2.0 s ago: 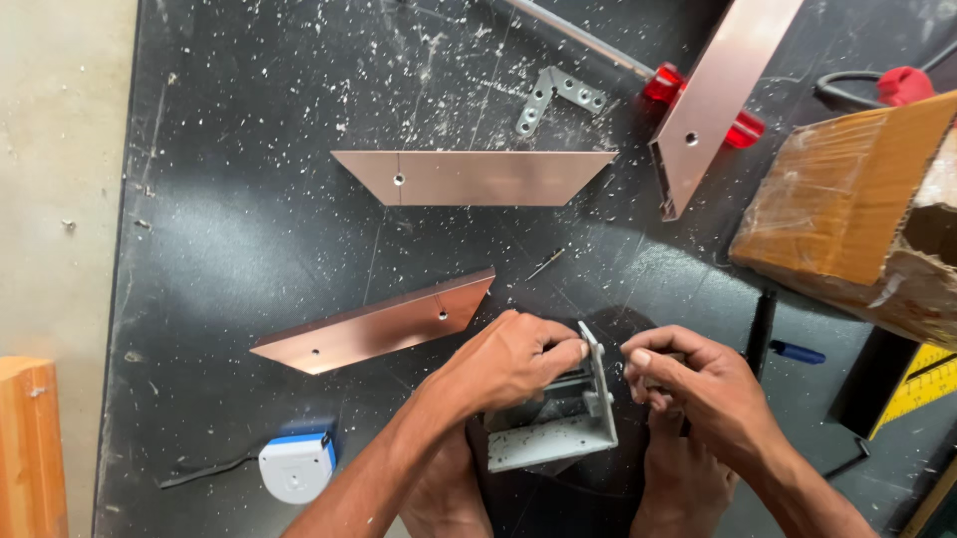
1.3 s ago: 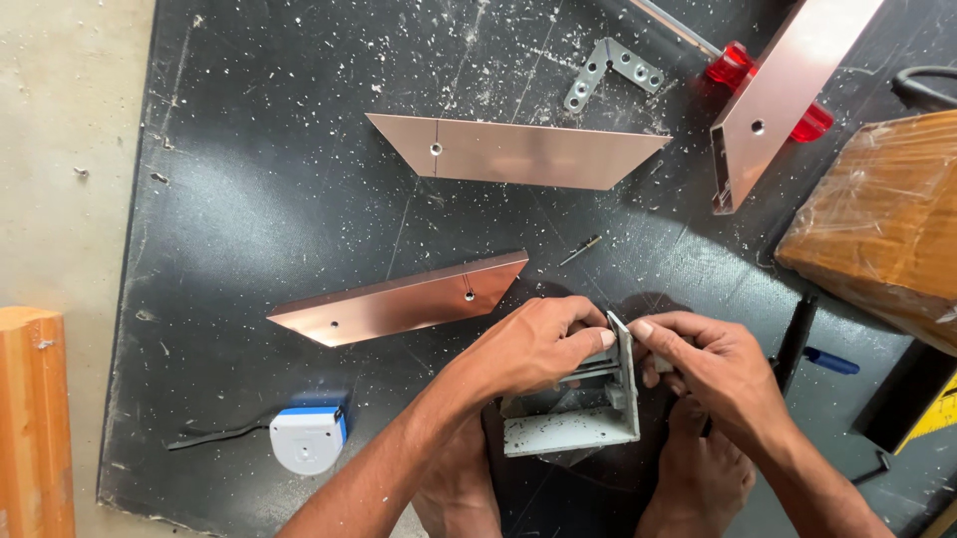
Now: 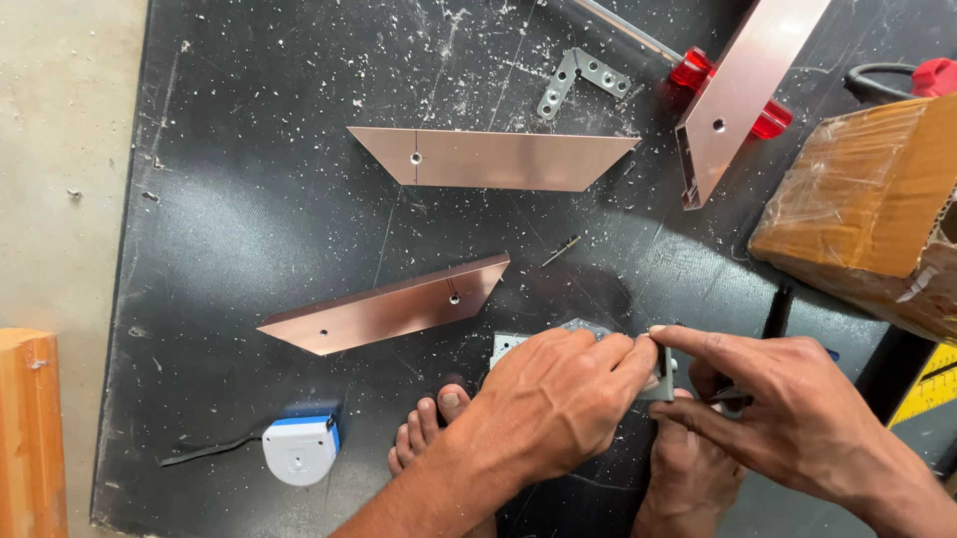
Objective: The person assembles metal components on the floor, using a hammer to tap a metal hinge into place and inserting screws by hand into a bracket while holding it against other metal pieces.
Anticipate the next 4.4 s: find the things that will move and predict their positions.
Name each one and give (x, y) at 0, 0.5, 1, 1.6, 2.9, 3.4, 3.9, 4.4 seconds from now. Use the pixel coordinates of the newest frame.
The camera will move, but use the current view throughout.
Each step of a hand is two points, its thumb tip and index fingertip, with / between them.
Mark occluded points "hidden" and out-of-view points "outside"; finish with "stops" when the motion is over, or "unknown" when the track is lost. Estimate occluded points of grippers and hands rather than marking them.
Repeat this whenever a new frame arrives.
small slotted metal shim plates: (728, 398) (728, 416) (720, 437) (728, 434) hidden hidden hidden hidden
left hand: (622, 383)/(633, 358) (647, 391)/(633, 365) (645, 400)/(635, 381) (642, 422)/(625, 400) (639, 435)/(636, 386) (642, 424)/(644, 386) (644, 424)/(648, 387) (646, 433)/(652, 391)
right hand: (664, 415)/(651, 326) (660, 418)/(664, 351) (661, 437)/(662, 404) (674, 422)/(680, 386) (668, 407)/(653, 410) (669, 422)/(652, 401) stops

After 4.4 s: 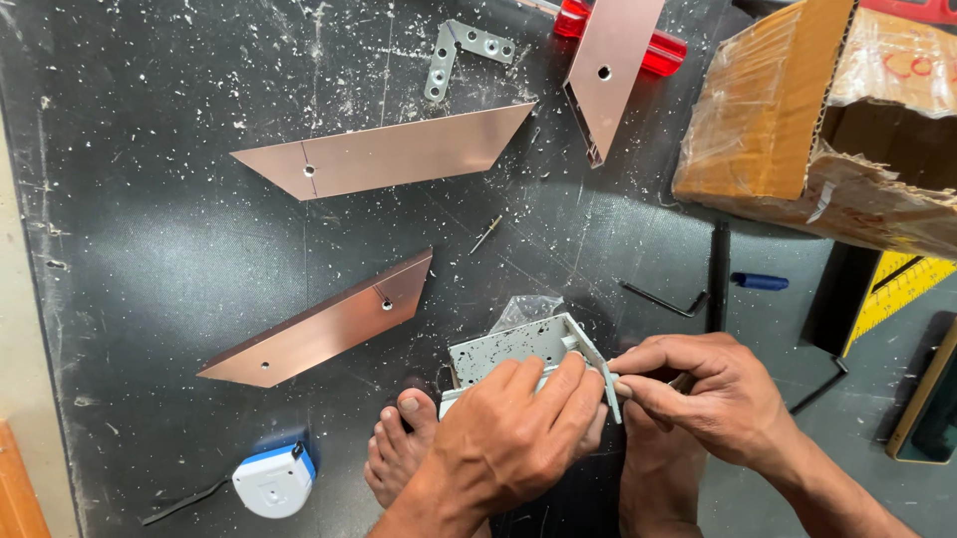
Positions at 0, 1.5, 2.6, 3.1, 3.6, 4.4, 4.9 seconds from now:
small slotted metal shim plates: hidden (682, 377) (661, 387) (644, 394) (634, 407) (634, 397) (628, 394)
left hand: (593, 409)/(589, 365) (594, 412)/(594, 373) (608, 417)/(587, 370) (607, 421)/(586, 372) (591, 413)/(582, 374) (599, 424)/(585, 372) (598, 407)/(579, 389)
right hand: (626, 384)/(612, 373) (703, 411)/(675, 339) (679, 402)/(679, 357) (645, 398)/(656, 362) (616, 422)/(632, 380) (656, 431)/(650, 367) (636, 421)/(633, 377)

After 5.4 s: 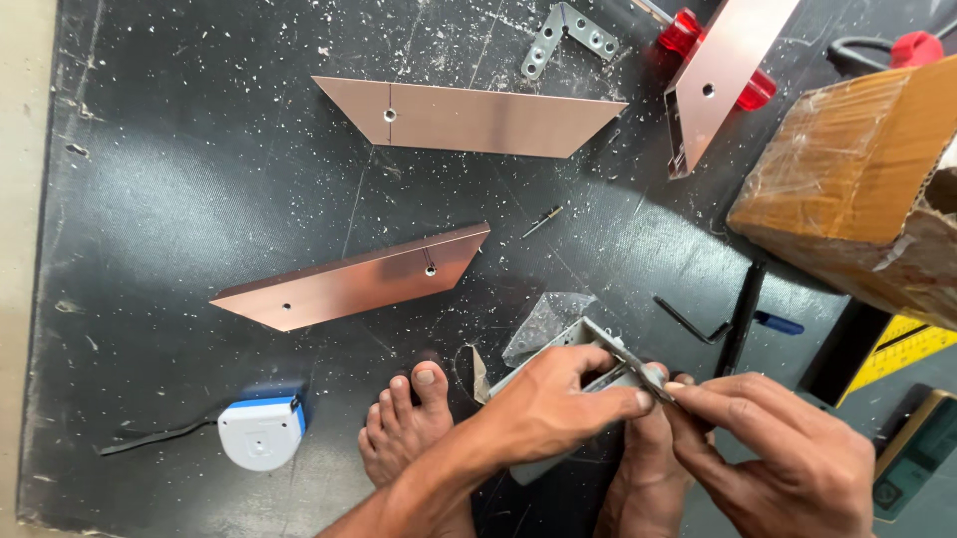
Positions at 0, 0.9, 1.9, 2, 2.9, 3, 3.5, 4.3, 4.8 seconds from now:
grey metal drilling jig bracket: (576, 366) (584, 344) (569, 328) (567, 324) (568, 306) (565, 306) (564, 300) (570, 281) (576, 283)
small slotted metal shim plates: (652, 384) (678, 394) (655, 364) (652, 349) (652, 270) (640, 269) (620, 304) (599, 304) (599, 303)
left hand: (652, 392)/(648, 386) (654, 401)/(645, 372) (630, 372)/(624, 360) (635, 355)/(628, 345) (638, 295)/(640, 287) (629, 289)/(632, 286) (629, 370)/(602, 298) (636, 321)/(602, 311) (628, 318)/(583, 329)
right hand: (662, 412)/(673, 381) (692, 424)/(690, 380) (677, 396)/(665, 362) (681, 383)/(675, 354) (683, 278)/(698, 286) (668, 278)/(683, 279) (631, 282)/(625, 281) (616, 291)/(610, 286) (637, 293)/(628, 285)

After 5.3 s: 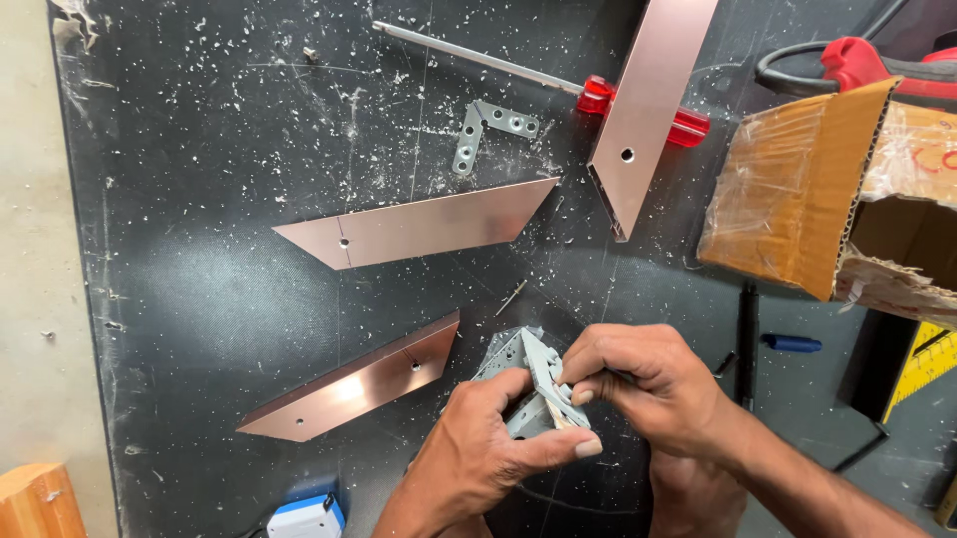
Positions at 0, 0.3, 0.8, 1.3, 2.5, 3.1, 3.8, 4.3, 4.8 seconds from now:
grey metal drilling jig bracket: (526, 389) (525, 390) (511, 390) (518, 388) (518, 383) (511, 384) (525, 430) (526, 439) (524, 414)
small slotted metal shim plates: (558, 412) (559, 404) (552, 405) (552, 401) hidden hidden (591, 380) (602, 400) (606, 392)
left hand: (586, 443)/(564, 410) (583, 436)/(560, 416) (578, 431)/(560, 430) (571, 426)/(551, 426) (572, 412)/(563, 411) (568, 410)/(556, 404) (584, 360)/(564, 433) (601, 374)/(566, 445) (611, 380)/(587, 419)
right hand: (576, 387)/(569, 382) (577, 395)/(572, 384) (581, 391)/(568, 392) (573, 392)/(573, 385) (579, 387)/(561, 378) (574, 384)/(571, 382) (602, 344)/(588, 345) (615, 367)/(603, 363) (617, 353)/(611, 361)

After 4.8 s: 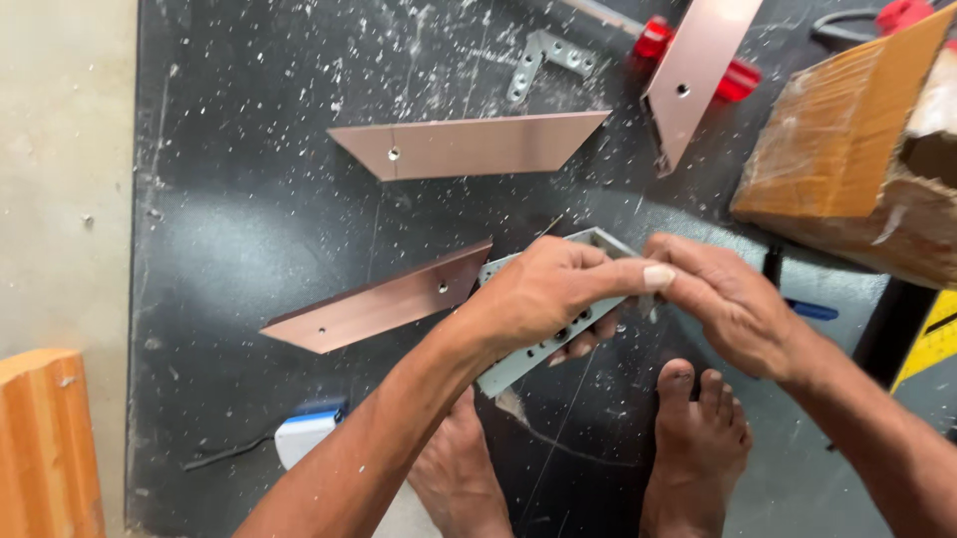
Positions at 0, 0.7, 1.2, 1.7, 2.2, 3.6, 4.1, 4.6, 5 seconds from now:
grey metal drilling jig bracket: (561, 321) (557, 310) (558, 289) (555, 281) (555, 264) (579, 324) (570, 322) (560, 325) (558, 319)
small slotted metal shim plates: (646, 303) (644, 293) (644, 285) (640, 284) (644, 285) (678, 272) (614, 352) stops
small grey metal stop block: hidden hidden (612, 264) (610, 267) (613, 293) (577, 281) (552, 330) (561, 334) (572, 338)
left hand: (663, 271)/(628, 321) (638, 270)/(620, 314) (616, 274)/(609, 311) (610, 276)/(613, 304) (604, 315)/(601, 318) (577, 297)/(557, 308) (562, 353)/(575, 358) (580, 353)/(595, 357) (593, 354)/(602, 341)
right hand: (657, 272)/(647, 288) (630, 322)/(637, 289) (635, 313)/(643, 294) (634, 313)/(639, 292) (639, 316)/(636, 295) (680, 288)/(658, 278) (621, 366)/(621, 312) (616, 372)/(613, 312) (614, 375)/(613, 314)

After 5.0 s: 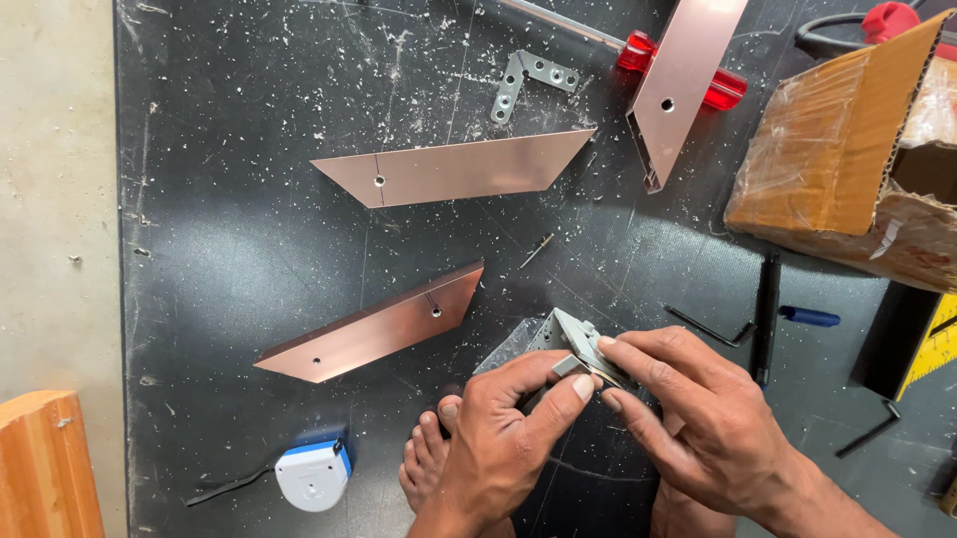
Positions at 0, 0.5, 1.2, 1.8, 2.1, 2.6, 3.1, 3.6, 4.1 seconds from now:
grey metal drilling jig bracket: (550, 347) (557, 351) (550, 354) (555, 346) (552, 348) (550, 387) (572, 366) (574, 372) (565, 380)
small slotted metal shim plates: (607, 377) (609, 369) (606, 377) (609, 374) (607, 370) (612, 343) (624, 298) (633, 294) (623, 315)
small grey metal stop block: (565, 366) (583, 393) (553, 360) hidden hidden hidden (560, 325) (576, 312) (569, 321)
left hand: (587, 383)/(596, 367) (593, 414)/(589, 415) (592, 397)/(573, 382) (588, 378)/(557, 366) (586, 373)/(560, 359) (573, 419)/(558, 353) (607, 328)/(597, 276) (620, 309)/(615, 275) (608, 327)/(602, 312)
right hand: (610, 402)/(606, 341) (619, 392)/(612, 345) (631, 396)/(607, 348) (626, 397)/(604, 347) (617, 391)/(607, 341) (622, 355)/(617, 317) (650, 304)/(632, 276) (661, 296)/(635, 278) (647, 328)/(651, 296)

